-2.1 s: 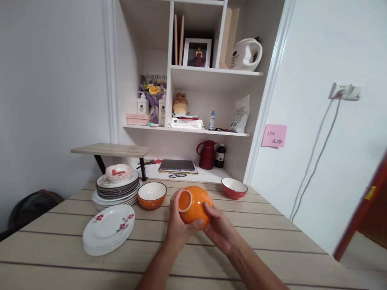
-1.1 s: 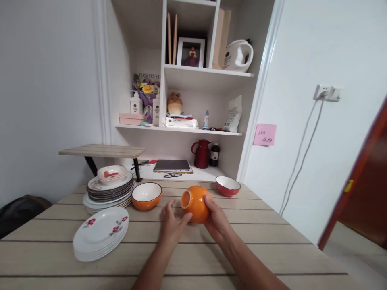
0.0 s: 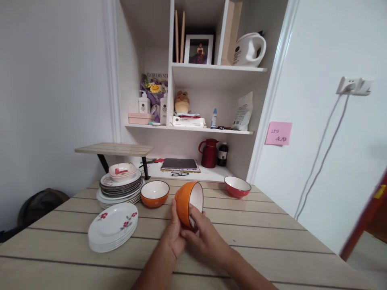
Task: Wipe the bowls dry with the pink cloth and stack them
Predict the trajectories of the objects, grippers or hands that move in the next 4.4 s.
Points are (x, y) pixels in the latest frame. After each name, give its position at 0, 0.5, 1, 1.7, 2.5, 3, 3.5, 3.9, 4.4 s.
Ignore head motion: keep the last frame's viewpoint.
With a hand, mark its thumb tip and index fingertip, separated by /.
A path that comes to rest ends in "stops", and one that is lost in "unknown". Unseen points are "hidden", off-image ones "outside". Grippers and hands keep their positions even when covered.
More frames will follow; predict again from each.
orange bowl with white inside: (189, 204) (192, 208) (189, 215) (186, 226) (196, 228) (196, 232) (199, 231) stops
pale pink cloth: hidden hidden hidden (189, 233) (193, 222) (192, 223) (193, 216) (197, 227) (197, 228)
left hand: (175, 198)/(195, 203) (177, 199)/(195, 211) (176, 202)/(176, 207) (182, 201)/(186, 194) (194, 215)/(191, 204) (193, 213)/(192, 203) (194, 211)/(193, 203) stops
right hand: (184, 233)/(179, 214) (188, 228)/(186, 229) unknown

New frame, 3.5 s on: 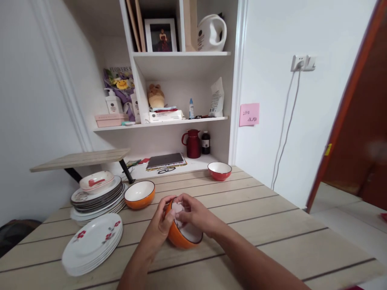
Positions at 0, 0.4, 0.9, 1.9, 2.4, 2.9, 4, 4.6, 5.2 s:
orange bowl with white inside: (183, 225) (183, 226) (184, 225) (184, 229) (186, 212) (176, 206) (172, 210) (185, 210) (163, 208)
pale pink cloth: (178, 212) (182, 222) (182, 222) (193, 227) (188, 214) (178, 212) (184, 223) (191, 217) (192, 215)
right hand: (178, 216)/(176, 208) (179, 231)/(179, 223) (186, 236)/(186, 232) (195, 194)/(191, 190) (198, 200)/(195, 198) (185, 204)/(185, 196) (179, 204)/(179, 194) (190, 193)/(186, 192) (175, 212)/(180, 192)

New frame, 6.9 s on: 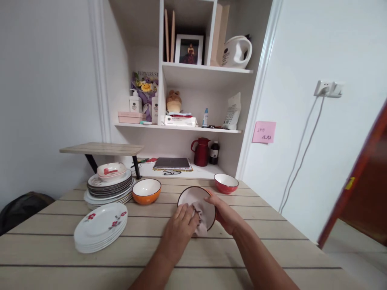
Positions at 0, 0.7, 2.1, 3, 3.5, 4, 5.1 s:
orange bowl with white inside: (197, 209) (185, 201) (192, 206) (186, 201) (197, 211) (178, 202) (185, 200)
pale pink cloth: (199, 221) (195, 214) (196, 213) (188, 205) (198, 215) (183, 203) (190, 207)
left hand: (192, 220)/(197, 216) (187, 220)/(198, 210) (193, 222)/(200, 218) (183, 217)/(192, 210) (194, 223)/(198, 221) (182, 218)/(189, 207) (187, 218)/(193, 211)
right hand: (203, 201)/(199, 191) (193, 199)/(191, 190) (200, 194)/(197, 189) (192, 199)/(196, 187) (205, 197)/(200, 188) (186, 204)/(184, 196) (192, 199)/(194, 189)

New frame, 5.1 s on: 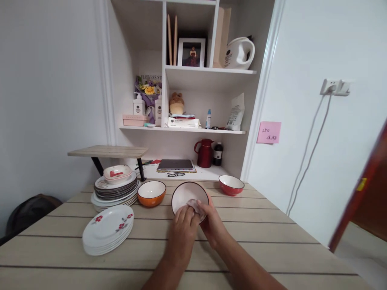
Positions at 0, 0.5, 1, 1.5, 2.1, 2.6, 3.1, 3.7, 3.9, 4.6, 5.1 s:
orange bowl with white inside: (190, 202) (190, 207) (198, 214) (196, 209) (184, 204) (197, 205) (184, 199) (193, 203) (198, 209) (193, 206) (202, 211)
pale pink cloth: (196, 209) (195, 212) (203, 223) (196, 212) (189, 203) (202, 207) (186, 200) (199, 206) (200, 211) (198, 203) (202, 211)
left hand: (193, 220)/(199, 213) (190, 227)/(193, 204) (201, 231)/(210, 225) (196, 223)/(202, 215) (194, 217)/(198, 201) (202, 223)/(211, 214) (186, 216)/(196, 204) (198, 223)/(208, 214) (195, 223)/(205, 218) (201, 221)/(208, 208) (203, 225)/(209, 220)
right hand: (198, 201)/(200, 191) (199, 199)/(198, 192) (206, 198)/(200, 195) (207, 199)/(204, 186) (192, 208)/(190, 193) (208, 193)/(202, 187) (197, 206)/(195, 186) (203, 196)/(198, 190) (207, 199)/(200, 194) (203, 200)/(201, 192) (212, 199)/(205, 196)

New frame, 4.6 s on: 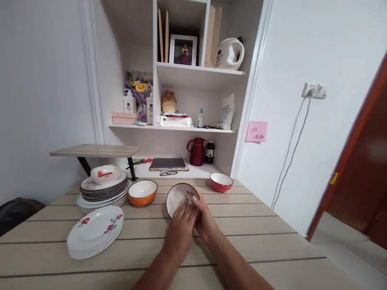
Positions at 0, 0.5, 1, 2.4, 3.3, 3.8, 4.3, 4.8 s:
orange bowl with white inside: (184, 204) (193, 209) (178, 205) (190, 210) (188, 207) (177, 202) (187, 206) (177, 199)
pale pink cloth: (189, 201) (193, 209) (183, 202) (193, 210) (194, 209) (178, 203) (192, 206) (177, 199)
left hand: (191, 218)/(199, 205) (193, 222)/(199, 217) (187, 218)/(191, 207) (195, 226)/(198, 221) (195, 225)/(200, 216) (180, 217)/(187, 207) (193, 225)/(200, 215) (180, 215)/(187, 205)
right hand: (194, 198)/(192, 191) (202, 196)/(196, 194) (185, 207)/(186, 195) (200, 197)/(193, 196) (196, 199)/(194, 191) (189, 209)/(189, 190) (196, 198)/(192, 190) (194, 208)/(191, 188)

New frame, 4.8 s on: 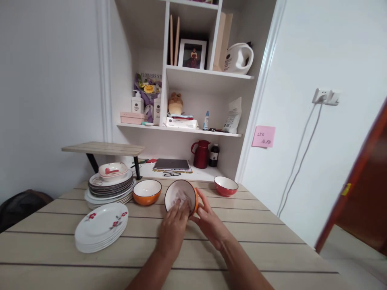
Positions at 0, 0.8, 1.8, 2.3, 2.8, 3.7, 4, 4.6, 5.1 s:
orange bowl with white inside: (181, 200) (198, 214) (193, 209) (194, 210) (181, 204) (182, 205) (183, 206) (199, 216) (179, 205)
pale pink cloth: (181, 200) (201, 214) (199, 211) (194, 207) (182, 204) (181, 206) (182, 206) (199, 216) (179, 206)
left hand: (183, 216)/(191, 206) (200, 230)/(206, 226) (200, 230)/(206, 222) (193, 224)/(198, 219) (186, 219)/(192, 207) (183, 220)/(190, 212) (186, 221)/(193, 211) (201, 235)/(203, 235) (187, 219)/(191, 210)
right hand: (199, 209)/(195, 189) (206, 203)/(201, 195) (204, 199)/(199, 194) (213, 202)/(204, 187) (188, 214)/(196, 190) (200, 206)/(196, 193) (191, 209)/(192, 194) (207, 204)/(201, 200) (193, 212)/(192, 193)

